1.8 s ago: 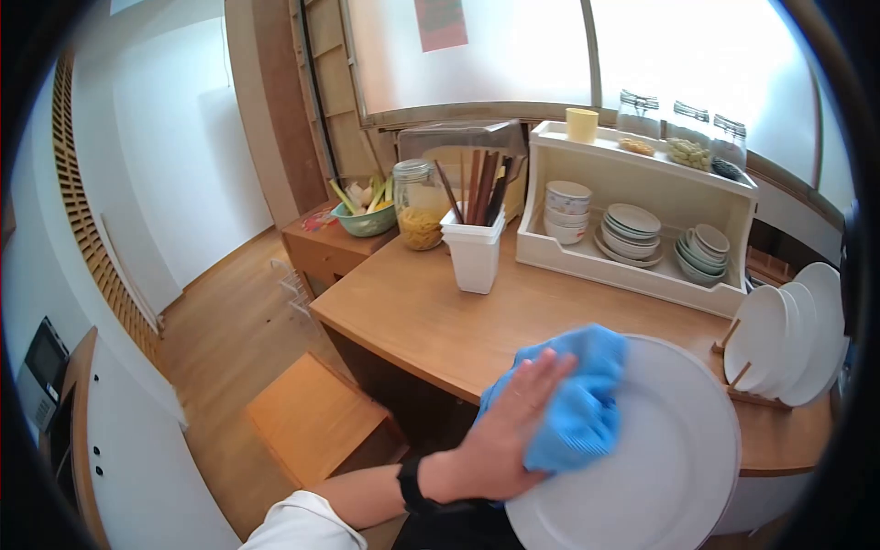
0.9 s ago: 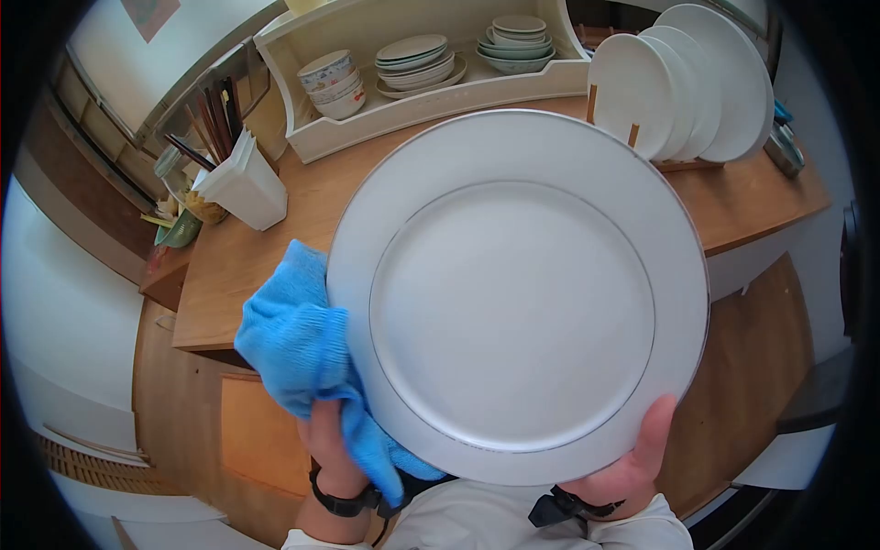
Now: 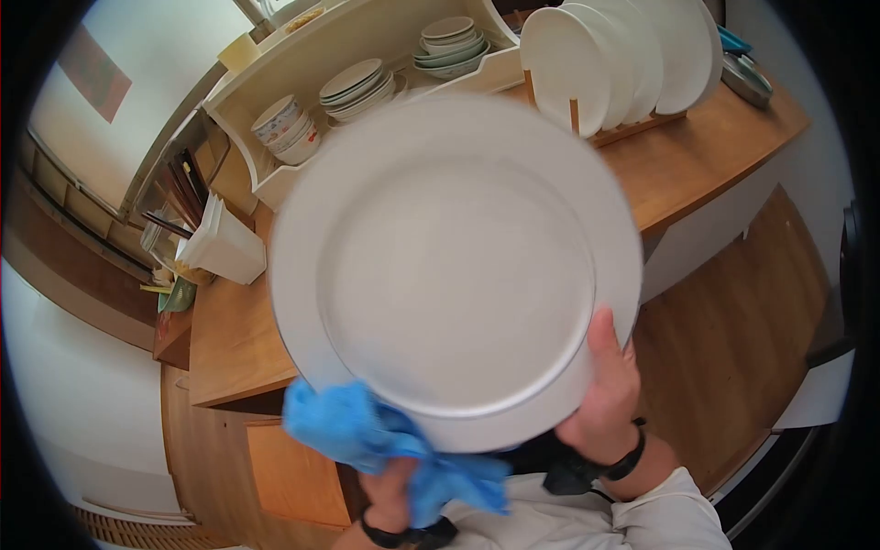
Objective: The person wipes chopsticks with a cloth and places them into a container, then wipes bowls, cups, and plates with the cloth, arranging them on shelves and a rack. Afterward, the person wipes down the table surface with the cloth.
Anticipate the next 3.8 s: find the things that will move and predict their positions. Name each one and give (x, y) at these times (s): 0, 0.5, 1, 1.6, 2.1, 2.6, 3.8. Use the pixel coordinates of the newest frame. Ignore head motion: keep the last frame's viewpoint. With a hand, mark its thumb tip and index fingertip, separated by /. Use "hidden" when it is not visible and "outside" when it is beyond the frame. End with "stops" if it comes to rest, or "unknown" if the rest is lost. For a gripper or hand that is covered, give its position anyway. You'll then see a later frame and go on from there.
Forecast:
blue cloth: (378, 440) (283, 435) (500, 414) (517, 442) (282, 415) (216, 414) (319, 477)
large silver-rimmed white plate: (457, 275) (446, 283) (453, 269) (477, 263) (461, 276) (422, 329) (428, 293)
left hand: (415, 459)/(396, 424) (318, 453)/(296, 400) (490, 466)/(486, 406) (501, 459)/(497, 414) (335, 434)/(334, 396) (288, 442)/(271, 395) (401, 485)/(381, 444)
right hand: (604, 315)/(566, 284) (686, 408)/(610, 308) (592, 333)/(560, 292) (630, 350)/(588, 289) (644, 327)/(588, 283) (648, 377)/(588, 290) (622, 327)/(573, 287)

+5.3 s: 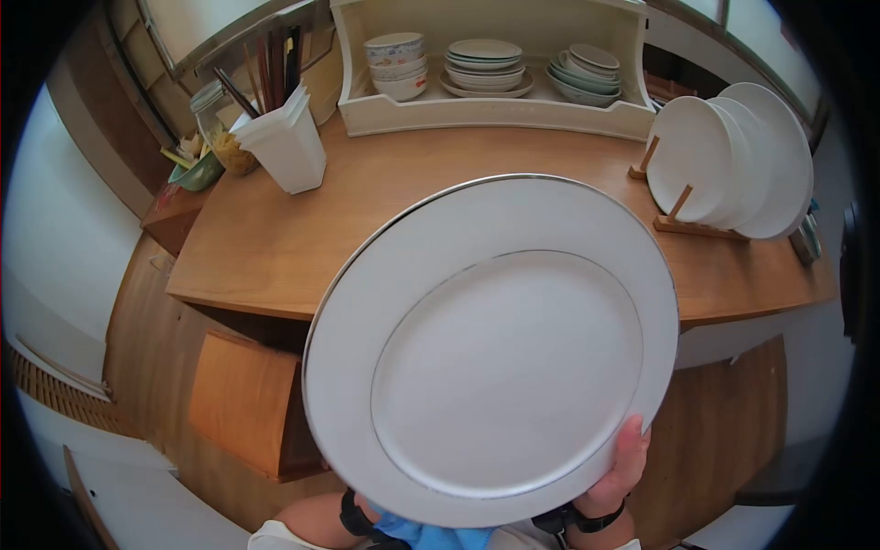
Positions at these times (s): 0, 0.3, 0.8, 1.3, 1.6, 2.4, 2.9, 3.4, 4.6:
blue cloth: (433, 535) (312, 368) (540, 436) (606, 418) (536, 351) (491, 282) stops
large silver-rimmed white plate: (492, 352) (538, 331) (537, 333) (587, 314) (787, 262) (794, 144) (772, 141) (770, 144) (776, 164)
large plain white plate: (780, 155) (780, 155) (780, 155) (780, 155) (780, 155) hidden hidden hidden (802, 158)
left hand: (362, 451)/(365, 416) (359, 431)/(360, 390) (519, 495)/(557, 432) (578, 481)/(611, 411) (522, 411)/(529, 336) (497, 287)/(483, 260) (500, 289)/(480, 264) (500, 290)/(480, 258) (497, 297)/(475, 261)
right hand: (637, 419)/(609, 380) (642, 427)/(630, 381) (630, 444)/(624, 398) (661, 433)/(654, 401) (817, 410)/(820, 367) (830, 178)/(826, 174) (792, 152)/(790, 151) (786, 149)/(798, 140) (809, 171)/(810, 173)

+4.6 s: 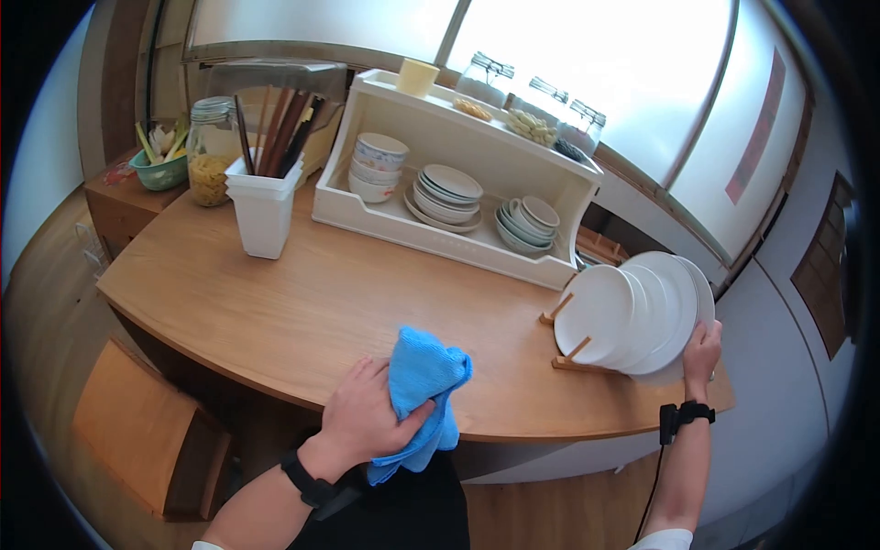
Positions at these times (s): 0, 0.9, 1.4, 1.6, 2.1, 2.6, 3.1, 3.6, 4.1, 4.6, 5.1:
blue cloth: (424, 392) (425, 394) (308, 439) (318, 386) (413, 539) (435, 532) (403, 513) (300, 543) (278, 457) (315, 456) (260, 494)
large plain white plate: (698, 313) (792, 303) (464, 473) (423, 479) (449, 450) (460, 454) (499, 434) (434, 425) (440, 435) (458, 491) (409, 444)
left hand: (430, 406)/(415, 375) (423, 401)/(418, 379) (286, 448)/(325, 423) (314, 427)/(319, 377) outside/(432, 543) outside/(437, 524) (395, 544)/(404, 496) (291, 505)/(305, 469) (314, 489)/(312, 439) (333, 507)/(328, 442) (266, 477)/(270, 425)
right hand: (703, 322)/(705, 323) (827, 347)/(829, 336) (585, 467)/(561, 443) (537, 480)/(497, 460) (545, 480)/(501, 460) (559, 501)/(511, 475) (590, 490)/(553, 456) (551, 507)/(513, 473) (554, 474)/(535, 449) (588, 501)/(553, 462) (548, 519)/(533, 474)

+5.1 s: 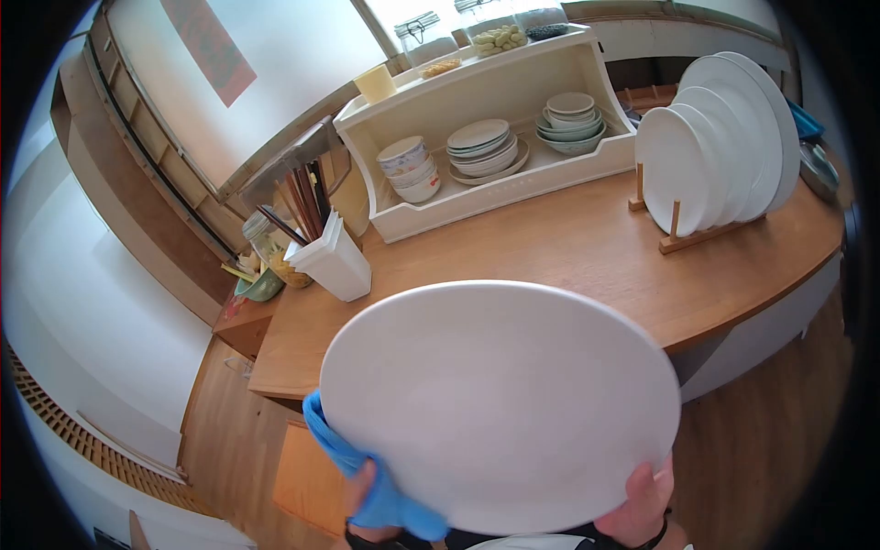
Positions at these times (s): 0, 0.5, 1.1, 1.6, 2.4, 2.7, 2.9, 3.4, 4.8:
blue cloth: (369, 484) (343, 398) (451, 421) (377, 413) (382, 467) (360, 420) (350, 429) (374, 416) (468, 392)
large plain white plate: (500, 406) (529, 430) (534, 406) (542, 402) (537, 438) (525, 425) (529, 412) (545, 411) (541, 416)
left hand: (362, 467)/(377, 426) (397, 438)/(386, 403) (456, 475)/(448, 416) (385, 438)/(383, 404) (435, 492)/(435, 470) (409, 456)/(389, 426) (425, 456)/(402, 431) (427, 457)/(409, 419) (480, 436)/(466, 384)
right hand: (645, 469)/(636, 407) (655, 476)/(604, 430) (651, 481)/(598, 436) (649, 493)/(599, 449) outside/(592, 469) (652, 482)/(628, 436) (670, 461)/(648, 409) (623, 478)/(640, 440) (645, 442)/(610, 416)

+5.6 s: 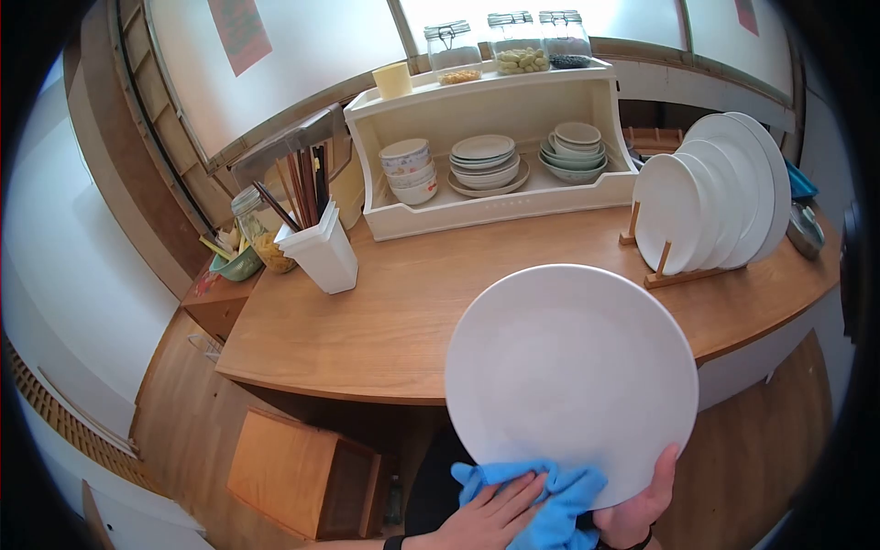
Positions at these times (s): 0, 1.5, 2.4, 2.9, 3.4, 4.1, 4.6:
blue cloth: (550, 498) (375, 417) (432, 472) (417, 431) (406, 434) (383, 421) (365, 461)
large plain white plate: (571, 385) (539, 415) (576, 361) (580, 384) (551, 357) (533, 424) (533, 381)
left hand: (516, 528)/(536, 496) (416, 450)/(406, 405) (469, 504)/(439, 466) (464, 487)/(459, 437) (454, 467)/(440, 436) (377, 442)/(437, 403) (449, 526)/(477, 476)
right hand: (664, 449)/(631, 413) (637, 482)/(647, 434) (617, 485)/(656, 434) (682, 427)/(685, 386) (653, 505)/(676, 446) (627, 433)/(603, 417) (637, 422)/(612, 393)

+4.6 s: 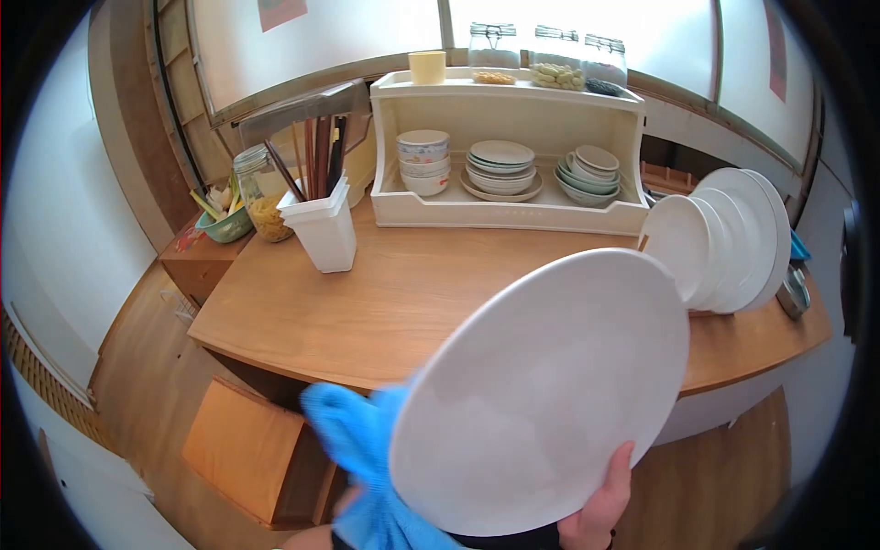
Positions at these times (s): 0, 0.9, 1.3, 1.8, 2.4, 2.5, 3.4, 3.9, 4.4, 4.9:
blue cloth: (360, 461) (380, 419) (385, 451) (403, 422) (345, 435) (351, 425) (378, 441) (405, 481) (417, 413) (564, 508)
large plain white plate: (540, 393) (553, 467) (549, 423) (537, 468) (528, 427) (523, 455) (536, 469) (568, 401) (547, 441) (593, 402)
left hand: (448, 534)/(477, 484) (392, 465)/(388, 399) (430, 464)/(419, 418) (426, 471)/(421, 426) (380, 467)/(391, 423) (388, 469)/(387, 425) (412, 493)/(405, 446) (447, 509)/(450, 464) (441, 463)/(439, 419) outside/(565, 517)
right hand: (632, 442)/(607, 413) (630, 491)/(635, 455) (567, 517)/(602, 482) (618, 478)/(594, 459) (659, 531)/(633, 462) (653, 532)/(625, 467) (641, 518)/(621, 470) (661, 507)/(618, 462) (615, 486)/(595, 463) (678, 482)/(647, 447)

